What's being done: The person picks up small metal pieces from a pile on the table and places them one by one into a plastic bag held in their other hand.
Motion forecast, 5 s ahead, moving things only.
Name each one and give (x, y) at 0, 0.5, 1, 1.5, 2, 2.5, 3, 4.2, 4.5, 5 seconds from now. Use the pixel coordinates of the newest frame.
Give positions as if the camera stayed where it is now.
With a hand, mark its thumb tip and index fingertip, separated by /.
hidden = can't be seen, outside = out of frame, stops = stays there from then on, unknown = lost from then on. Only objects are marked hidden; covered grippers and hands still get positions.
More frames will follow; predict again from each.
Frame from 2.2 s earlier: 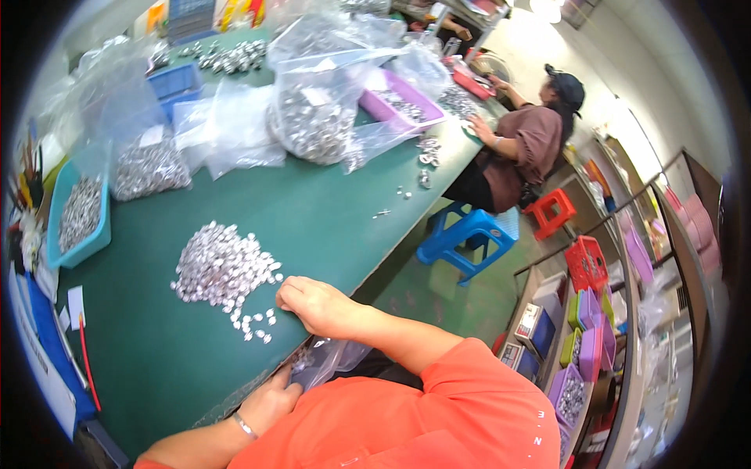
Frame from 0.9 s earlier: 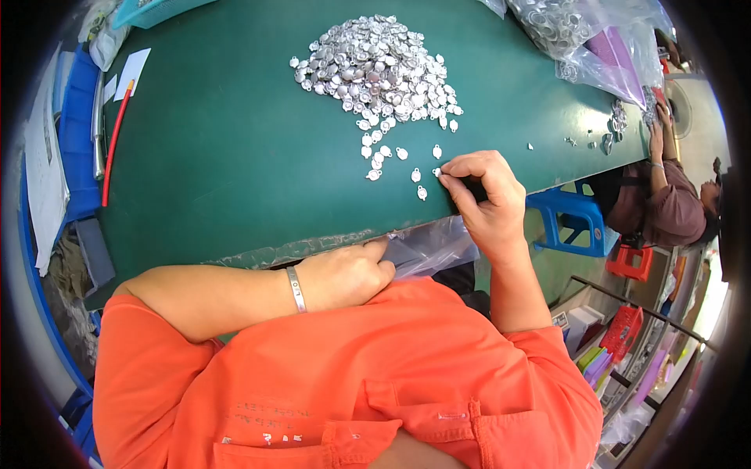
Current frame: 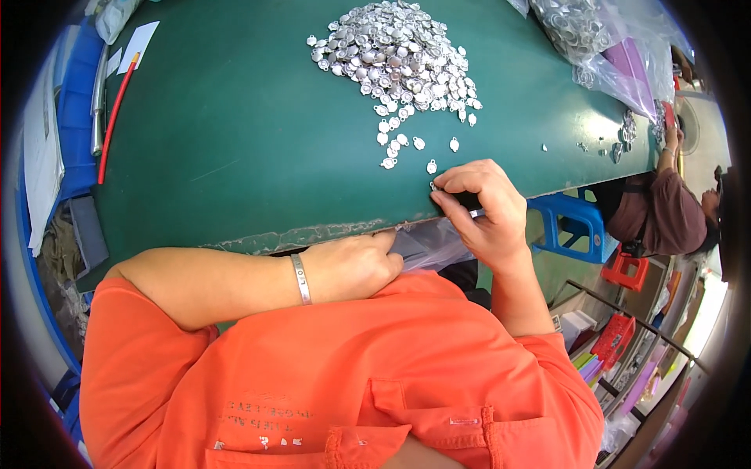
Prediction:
clear plastic bag: (432, 245) (428, 244) (437, 243) (437, 243) (438, 237) (449, 242) (441, 238) (437, 242) stops
small silver metal piece: (432, 166) (431, 211) stops
left hand: (378, 276)/(377, 263) (385, 274)/(379, 265) (378, 278)/(377, 265) (380, 281)/(375, 268) (387, 276)/(381, 263) (405, 274)/(392, 259) (393, 272)/(387, 259) (377, 278)/(373, 264) stops
right hand: (443, 192)/(451, 185) (448, 204)/(450, 201) (434, 152)/(434, 144) (417, 154)/(420, 140) (437, 146)/(444, 126) outside (434, 162)/(401, 151) (467, 170)/(472, 162) (456, 172)/(469, 167) (458, 176)/(476, 163)

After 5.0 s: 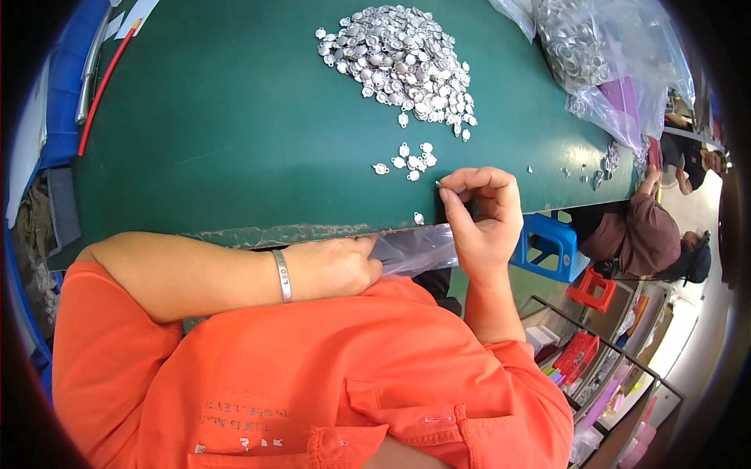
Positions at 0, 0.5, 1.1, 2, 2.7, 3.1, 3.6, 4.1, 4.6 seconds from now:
small silver metal piece: (413, 176) (417, 177) (421, 191) (406, 189) stops
small silver metal piece: hidden hidden hidden (427, 168) (408, 201) stops
small silver metal piece: hidden hidden hidden hidden hidden (430, 165) (438, 181) (426, 195) (428, 199)
right hand: (445, 187)/(465, 177) (422, 184)/(441, 186) (420, 196)/(445, 182) (435, 175)/(451, 178) (427, 181)/(431, 179) (442, 185)/(447, 187) (444, 183)/(457, 188) (428, 191)/(442, 197) (439, 169)/(446, 174)

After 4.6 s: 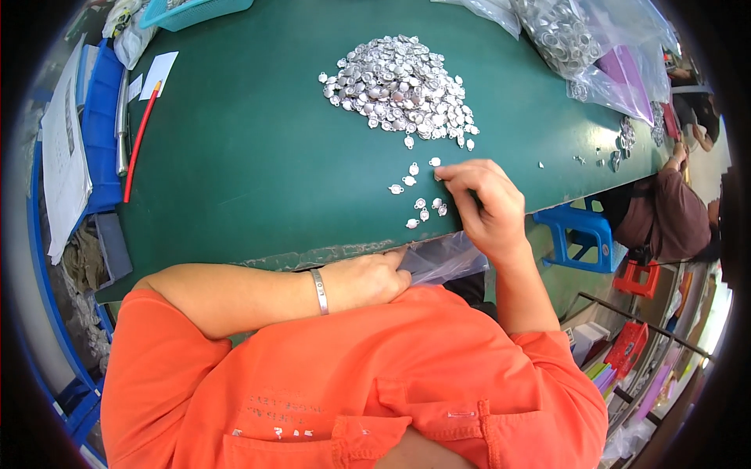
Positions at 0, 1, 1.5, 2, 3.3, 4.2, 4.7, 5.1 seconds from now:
small silver metal piece: (434, 162) (448, 170) (454, 181) hidden hidden hidden hidden hidden
left hand: (389, 295)/(383, 284) (393, 292)/(390, 280) (390, 293)/(387, 281) (393, 298)/(390, 285) (412, 277)/(405, 266) (391, 296)/(388, 284) stops
right hand: (450, 181)/(456, 185) (454, 171)/(453, 162) (460, 182)/(475, 177) (457, 231)/(431, 231) (414, 201)/(401, 199) (446, 236)/(446, 232) (477, 166)/(463, 144) (463, 186)/(434, 168)

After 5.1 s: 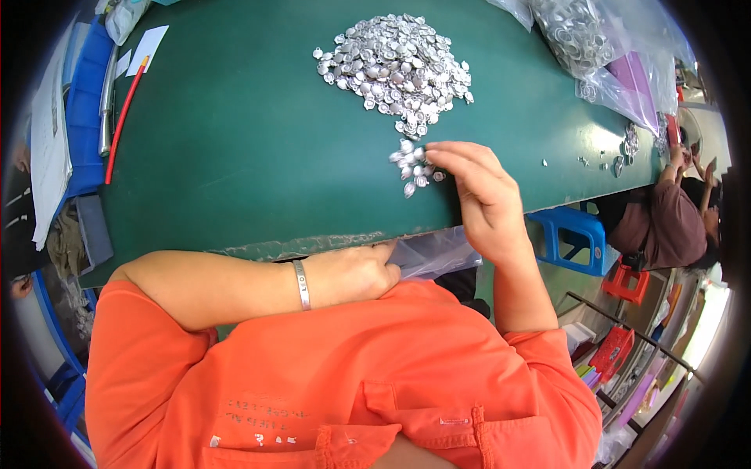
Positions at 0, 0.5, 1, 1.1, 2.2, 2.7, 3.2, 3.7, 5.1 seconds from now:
clear plastic bag: (433, 253) (434, 253) (430, 256) (433, 256) (415, 263) (432, 255) (434, 254) (434, 254) (440, 251)
small silver metal piece: hidden (445, 170) (439, 227) (440, 227) hidden hidden hidden hidden hidden
small silver metal piece: hidden hidden hidden hidden (427, 167) (427, 167) (433, 178) (449, 178) hidden
right hand: (464, 178)/(435, 156) (454, 174)/(458, 167) (449, 223)/(456, 222) (447, 190)/(452, 188) (423, 246)/(422, 242) (433, 194)/(435, 187) (447, 196)/(449, 196) (455, 177)/(462, 175) (482, 161)/(481, 149)

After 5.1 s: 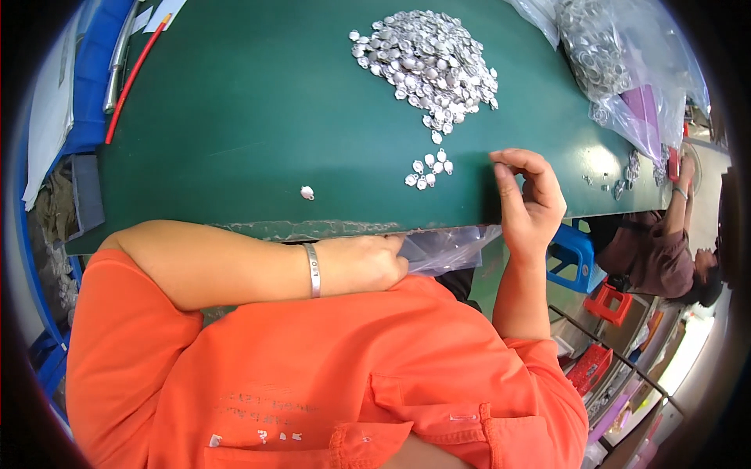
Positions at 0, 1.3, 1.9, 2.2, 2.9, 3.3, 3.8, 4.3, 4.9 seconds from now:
clear plastic bag: (444, 250) (439, 253) (441, 251) (422, 256) (444, 251) (441, 251) stops
small silver metal piece: (448, 168) (440, 161) (457, 184) (387, 189) (350, 197) stops
small silver metal piece: hidden hidden hidden hidden (452, 167) (472, 184) (432, 221) stops
right hand: (498, 167)/(499, 156) (451, 163)/(463, 159) (461, 187)/(480, 173) (404, 194)/(411, 188) (462, 167)/(478, 155) (475, 185)/(495, 174) (444, 180)/(452, 185) (441, 196)/(450, 199) (443, 211)/(448, 211)

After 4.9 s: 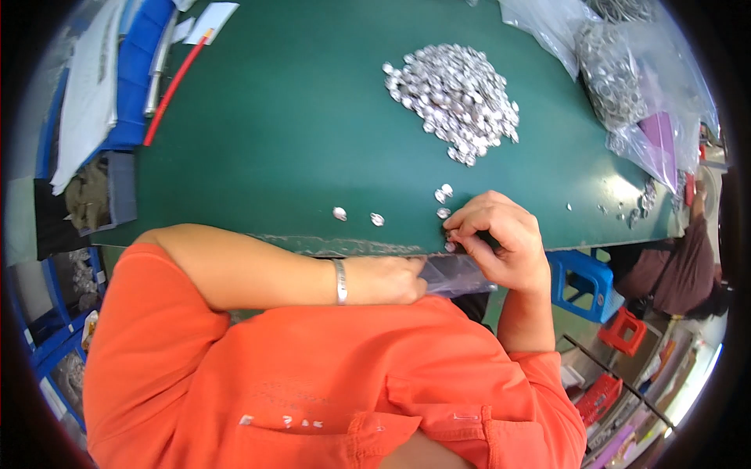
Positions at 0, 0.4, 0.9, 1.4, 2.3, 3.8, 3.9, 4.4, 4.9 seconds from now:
clear plastic bag: (454, 274) (464, 267) (460, 244) (451, 272) (455, 274) stops
small silver metal piece: hidden hidden hidden (433, 197) (433, 197) (462, 216) (461, 217) (340, 222) (340, 222)
left hand: (402, 303)/(397, 287) (418, 292)/(412, 278) (430, 272)/(423, 264) (393, 301)/(387, 288) (395, 299)/(391, 285) (400, 301)/(399, 286) (399, 301)/(396, 285) (410, 296)/(404, 287) (399, 297)/(397, 282)
right hand: (460, 237)/(465, 237) (468, 217)/(472, 220) (462, 220)/(450, 213) (462, 204)/(477, 185) (458, 209)/(464, 204) (465, 218)/(478, 209) (466, 219)/(484, 205) (442, 189)/(428, 184) (478, 189)/(456, 163)

